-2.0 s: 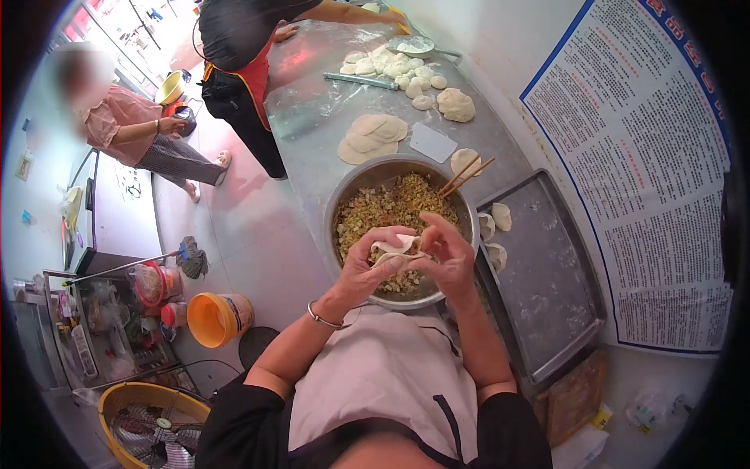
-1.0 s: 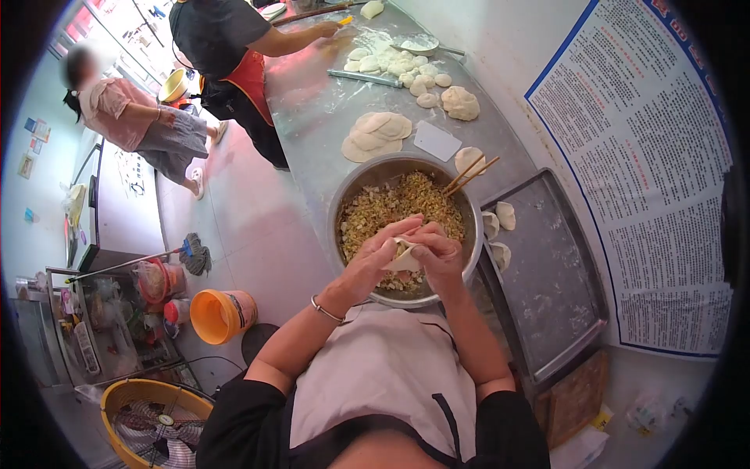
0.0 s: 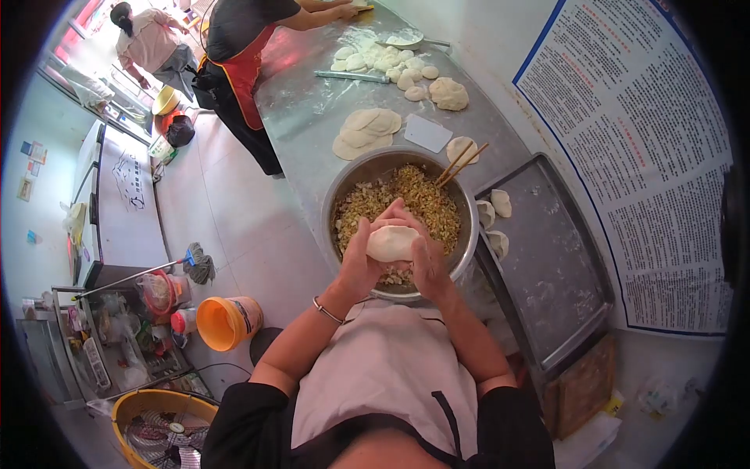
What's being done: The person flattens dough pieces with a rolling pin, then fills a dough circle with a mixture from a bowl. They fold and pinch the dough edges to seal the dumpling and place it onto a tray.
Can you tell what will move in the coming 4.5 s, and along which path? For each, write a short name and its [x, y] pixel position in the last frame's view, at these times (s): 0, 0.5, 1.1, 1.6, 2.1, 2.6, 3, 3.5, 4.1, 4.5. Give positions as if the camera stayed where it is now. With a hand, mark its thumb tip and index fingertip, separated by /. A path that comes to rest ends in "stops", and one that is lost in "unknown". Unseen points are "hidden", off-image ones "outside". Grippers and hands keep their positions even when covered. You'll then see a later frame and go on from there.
dumpling with pinched edges: [391, 243] [414, 255] [515, 234] stops
round dough wrapper / dumpling: hidden hidden hidden [374, 116] [381, 110] [323, 117] [301, 205] [343, 240] [357, 232] [370, 243]
wooden filling spatula: hidden hidden [425, 258] [425, 258] [421, 253] [415, 221] [404, 230] [386, 244] [413, 240] hidden
left hand: [374, 220]/[403, 217] [412, 231]/[416, 233] [424, 198]/[426, 187] [335, 141]/[334, 136] [367, 117]/[379, 112] [318, 115]/[322, 116] [287, 201]/[303, 189] [329, 228]/[338, 220] [340, 218]/[355, 211] [365, 224]/[378, 226]
right hand: [410, 238]/[397, 217] [421, 240]/[419, 234] [513, 228]/[524, 220] [499, 227]/[507, 216] [433, 272]/[432, 249] [441, 233]/[436, 220] [421, 238]/[408, 225] [402, 258]/[394, 247] [435, 267]/[422, 245] [383, 256]/[383, 248]

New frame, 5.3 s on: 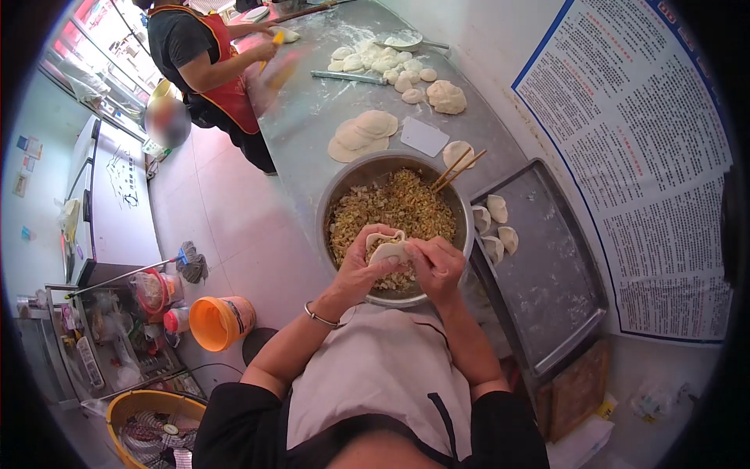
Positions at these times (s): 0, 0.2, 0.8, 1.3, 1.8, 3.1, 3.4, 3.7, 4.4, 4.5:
round dough wrapper / dumpling: [388, 249] [392, 254] [402, 257] [393, 258] [393, 243] [511, 194] [508, 200] stops
round dough wrapper / dumpling: [374, 122] [374, 122] [374, 122] [374, 122] [374, 122] [374, 122] [374, 122] [373, 120] [370, 109] [350, 110]
wooden filling spatula: hidden hidden hidden hidden [430, 271] [430, 271] [430, 271] [420, 261] [412, 250] [408, 228]
left hand: [396, 258]/[392, 233] [405, 266]/[403, 241] [393, 246]/[409, 226] [400, 250]/[409, 226] [370, 221]/[398, 221] [366, 149]/[361, 137] [344, 134]/[339, 126] [370, 121]/[362, 115] [361, 108]/[368, 100] [347, 118]/[350, 105]
right hand: [409, 251]/[412, 237] [406, 251]/[408, 241] [415, 251]/[408, 241] [404, 247]/[397, 242] [409, 240]/[400, 214] [508, 196]/[515, 187] [506, 192]/[514, 184] [437, 264]/[439, 248] [432, 261]/[426, 246] [432, 242]/[420, 226]

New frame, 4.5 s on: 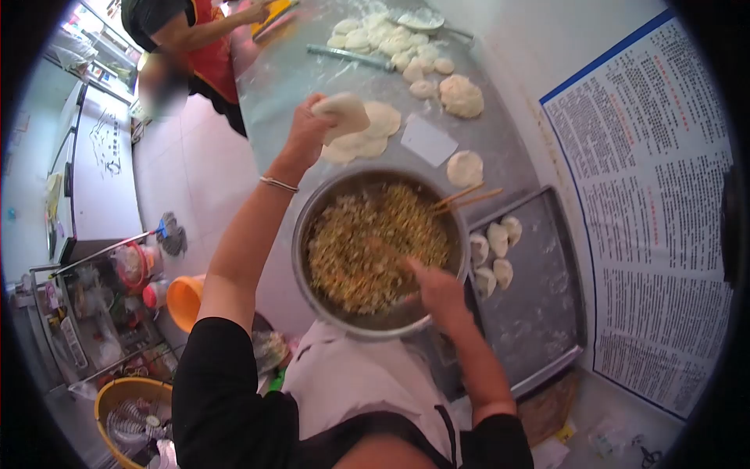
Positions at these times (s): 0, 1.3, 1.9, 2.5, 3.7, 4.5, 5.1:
round dough wrapper / dumpling: [342, 115] [299, 249] [349, 261] [350, 280] [373, 323] [374, 327] [367, 324]
wooden filling spatula: [396, 257] [369, 275] [378, 276] hidden hidden hidden [412, 303]
left hand: [338, 124]/[344, 105] [282, 239]/[296, 225] [328, 245]/[352, 235] [329, 255]/[357, 252] [372, 321]/[380, 308] [373, 326]/[388, 296] [351, 297]/[380, 295]
right hand: [421, 280]/[410, 261] [382, 303]/[375, 285] [403, 315]/[390, 296] [379, 299]/[372, 292] [385, 321]/[387, 311] [381, 312]/[374, 304] [374, 326]/[378, 289]

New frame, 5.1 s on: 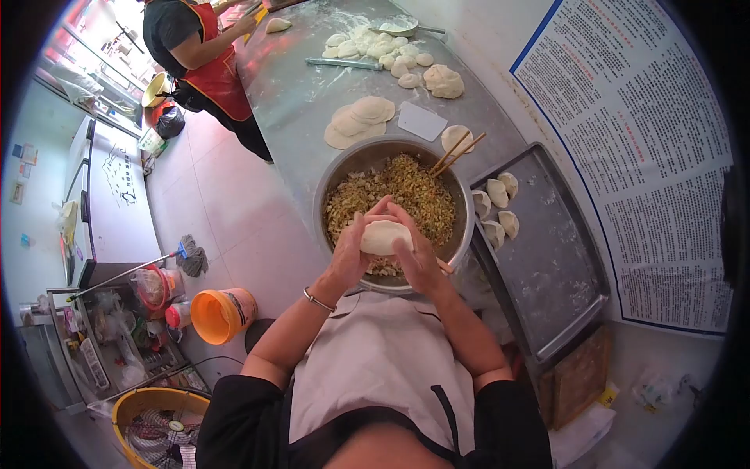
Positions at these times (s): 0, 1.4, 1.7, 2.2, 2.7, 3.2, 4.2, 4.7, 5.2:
round dough wrapper / dumpling: [386, 238] [516, 172] stops
round dough wrapper / dumpling: [370, 109] [370, 109] [370, 109] [372, 109] [373, 105] [303, 179] [336, 222] [355, 214] [364, 225]
wooden filling spatula: [443, 265] [443, 265] [443, 265] [415, 249] [417, 230] [390, 175] [387, 232] [400, 224] hidden
left hand: [369, 214]/[394, 214] [323, 123]/[323, 117] [348, 115]/[342, 111] [365, 101]/[352, 101] [371, 108]/[371, 102] [287, 177]/[298, 164] [316, 212]/[330, 204] [335, 203]/[358, 195] [343, 211]/[368, 204]
right hand: [392, 235]/[392, 209] [516, 176]/[520, 165] [489, 192]/[491, 179] [429, 262]/[428, 242] [443, 237]/[433, 221] [414, 189]/[399, 173] [401, 245]/[392, 233] [423, 254]/[413, 232] [387, 248]/[377, 240]

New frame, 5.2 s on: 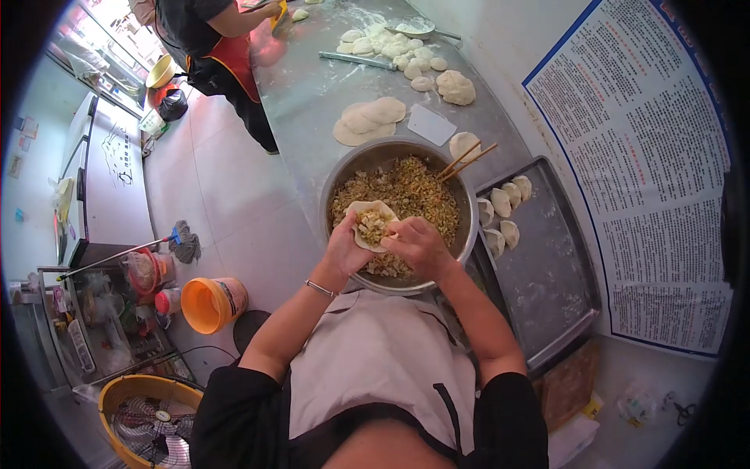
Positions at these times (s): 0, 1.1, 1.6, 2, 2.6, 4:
round dough wrapper / dumpling: [373, 225] [392, 228] [391, 237] [390, 241] [397, 243] [399, 249]
left hand: [352, 209]/[378, 204] [397, 244]/[394, 214] [400, 244]/[402, 226] [401, 245]/[407, 228] [388, 230]/[411, 215] [390, 227]/[408, 223]
right hand: [396, 250]/[386, 241] [414, 237]/[418, 224] [408, 249]/[410, 232] [406, 249]/[410, 232] [410, 242]/[406, 235] [414, 244]/[396, 228]

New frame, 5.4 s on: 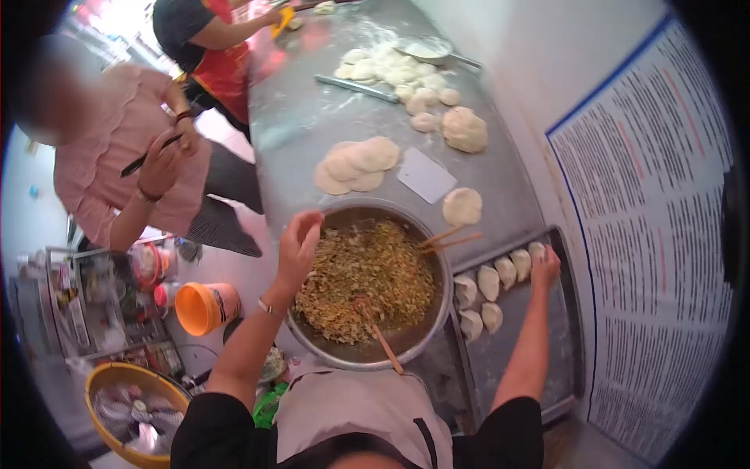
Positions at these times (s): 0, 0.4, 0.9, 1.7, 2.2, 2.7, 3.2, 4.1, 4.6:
round dough wrapper / dumpling: [371, 155] [371, 155] [369, 155] [287, 279] [288, 290] [270, 292] [314, 290] [317, 303] [326, 317]
wooden filling spatula: [382, 339] [382, 339] [382, 339] [372, 303] [382, 303] [347, 315] [333, 306] hidden hidden
left hand: [316, 227]/[318, 215] [354, 151]/[348, 146] [362, 148]/[366, 142] [279, 272]/[293, 257] [278, 291]/[291, 272] [258, 281]/[270, 271] [288, 283]/[307, 270] [288, 292]/[307, 282] [341, 325]/[340, 304]
right hand: [536, 255]/[545, 245] [435, 331]/[436, 320] [693, 174]/[711, 140] [393, 326]/[392, 318] [396, 330]/[383, 306] [358, 326]/[352, 310] [356, 330]/[343, 311] [364, 325]/[349, 319] [336, 330]/[333, 318]

